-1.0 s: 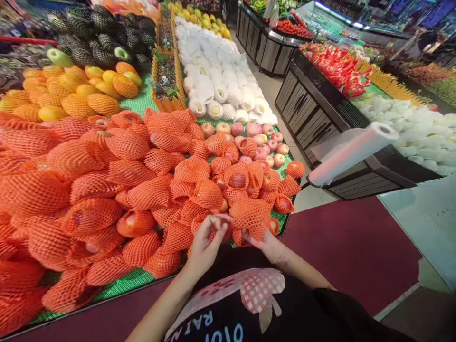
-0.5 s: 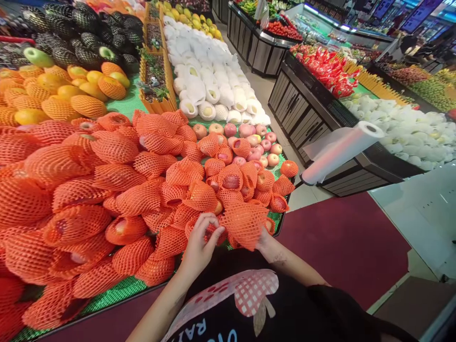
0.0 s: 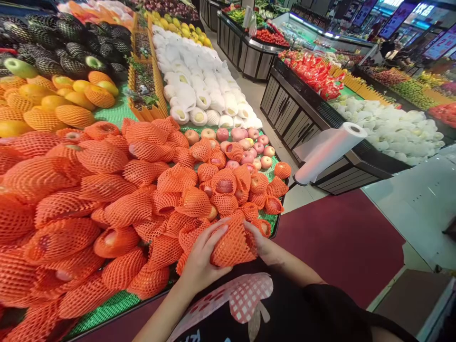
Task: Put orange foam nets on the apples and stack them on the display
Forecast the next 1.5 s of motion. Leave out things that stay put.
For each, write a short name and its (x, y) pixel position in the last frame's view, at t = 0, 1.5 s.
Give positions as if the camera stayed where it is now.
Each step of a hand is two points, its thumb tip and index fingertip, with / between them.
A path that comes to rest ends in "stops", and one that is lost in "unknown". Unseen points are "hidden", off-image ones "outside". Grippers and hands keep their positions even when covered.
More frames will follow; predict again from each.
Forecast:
left hand: (229, 254)/(227, 226) (170, 188)/(158, 185)

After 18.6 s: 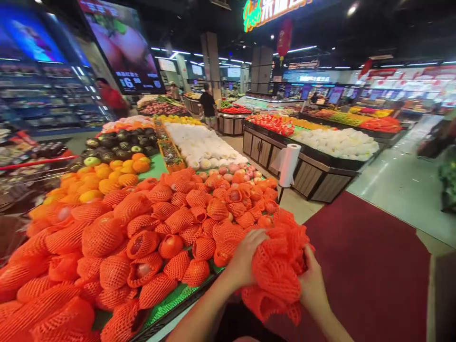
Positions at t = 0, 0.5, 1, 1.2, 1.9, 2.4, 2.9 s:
bunch of orange foam nets: (276, 264) (206, 174) (184, 164) stops
loose orange foam net: hidden (196, 264) (196, 264) (196, 264) (196, 264) (204, 254) (223, 253)
left hand: (273, 268)/(271, 252) (204, 181)/(199, 174) (168, 167)/(157, 159) (166, 178)/(156, 173) (166, 181)/(152, 183) (200, 246)/(202, 245) (230, 240)/(236, 229)
right hand: (279, 266)/(286, 246) (210, 183)/(213, 176) (204, 194)/(199, 183) (209, 196)/(200, 180) (215, 171)/(217, 166) (221, 166)/(222, 167) (218, 174)/(224, 176)

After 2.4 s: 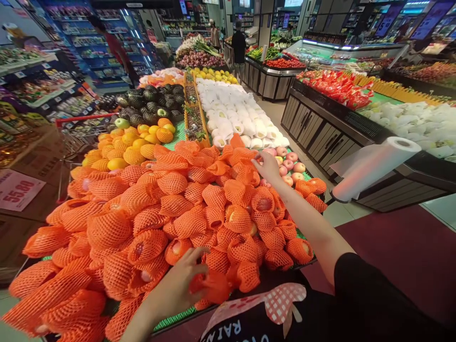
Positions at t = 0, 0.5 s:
loose orange foam net: (212, 286) (236, 284)
left hand: (206, 283)/(209, 281) (248, 278)/(259, 259)
right hand: (253, 159)/(255, 161) (247, 171)/(255, 175)

